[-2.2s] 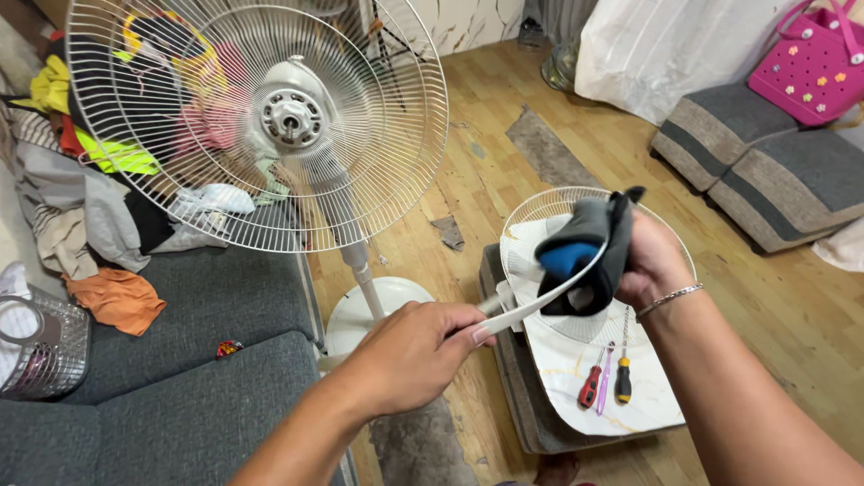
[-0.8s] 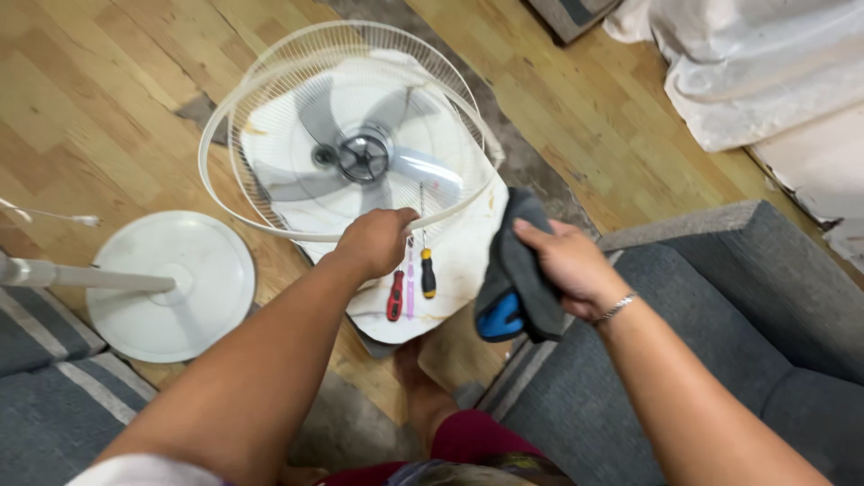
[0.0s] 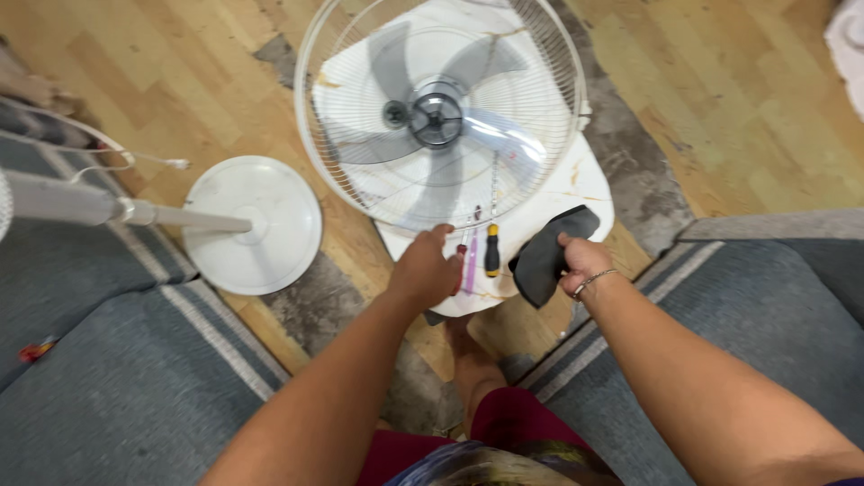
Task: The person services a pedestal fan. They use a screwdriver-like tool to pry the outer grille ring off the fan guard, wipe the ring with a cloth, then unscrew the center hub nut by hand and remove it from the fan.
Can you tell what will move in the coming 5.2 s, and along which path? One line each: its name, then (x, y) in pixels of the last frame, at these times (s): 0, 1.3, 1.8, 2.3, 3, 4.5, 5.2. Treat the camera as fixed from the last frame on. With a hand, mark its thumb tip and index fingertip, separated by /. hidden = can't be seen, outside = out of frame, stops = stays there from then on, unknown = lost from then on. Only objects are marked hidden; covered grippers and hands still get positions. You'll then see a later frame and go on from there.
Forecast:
left hand: (460, 255)/(449, 224) outside outside outside unknown
right hand: (554, 221)/(552, 225) (33, 196)/(54, 204) outside outside outside outside outside

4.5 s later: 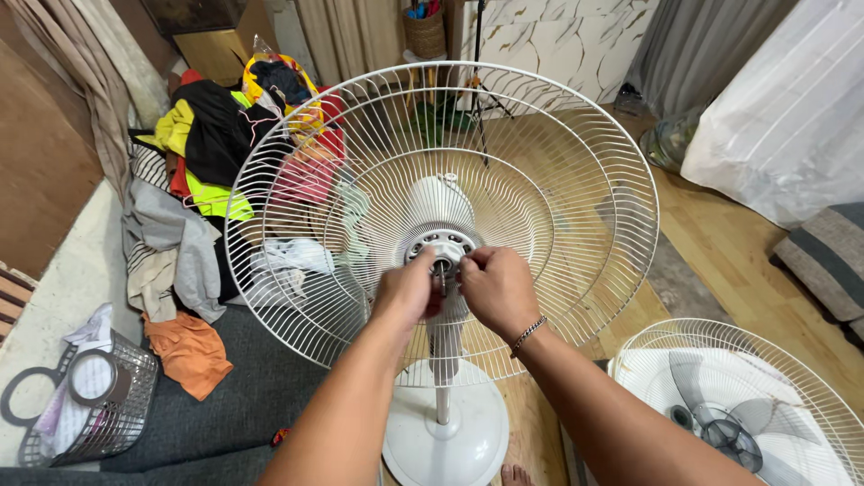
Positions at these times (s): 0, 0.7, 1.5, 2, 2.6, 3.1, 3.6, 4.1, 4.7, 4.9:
left hand: (433, 248)/(441, 284) (425, 253)/(431, 291) (429, 253)/(426, 287) (425, 275)/(444, 284) (415, 267)/(446, 288) (420, 251)/(410, 281) (424, 277)/(451, 287) (429, 251)/(442, 290) (418, 254)/(421, 299) (417, 266)/(433, 295)
right hand: (467, 262)/(461, 272) (456, 254)/(460, 284) (453, 252)/(450, 281) (457, 247)/(462, 260) (455, 263)/(454, 272) (456, 261)/(453, 287) (452, 257)/(457, 271) (459, 260)/(450, 287) (463, 269)/(454, 285) (468, 261)/(462, 271)

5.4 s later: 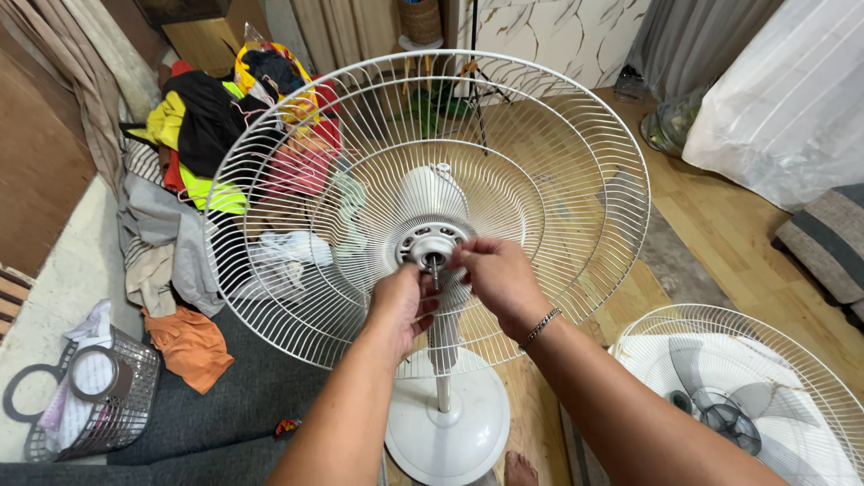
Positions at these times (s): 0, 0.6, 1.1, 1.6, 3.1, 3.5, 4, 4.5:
white plastic hub nut: (433, 254) (430, 253) (430, 254) (433, 253) (437, 276) (448, 322) (528, 304) (732, 390)
left hand: (422, 266)/(434, 284) (413, 272)/(429, 286) (412, 248)/(437, 267) (412, 249)/(432, 275) (418, 243)/(445, 272) (423, 282)/(448, 311) (538, 297)/(551, 308) (683, 348)/(732, 376)
right hand: (460, 254)/(449, 260) (476, 254)/(463, 248) (461, 263)/(452, 262) (468, 246)/(455, 263) (454, 258)/(445, 266) (455, 292)/(451, 300) (553, 299)/(556, 307) (758, 370)/(764, 399)

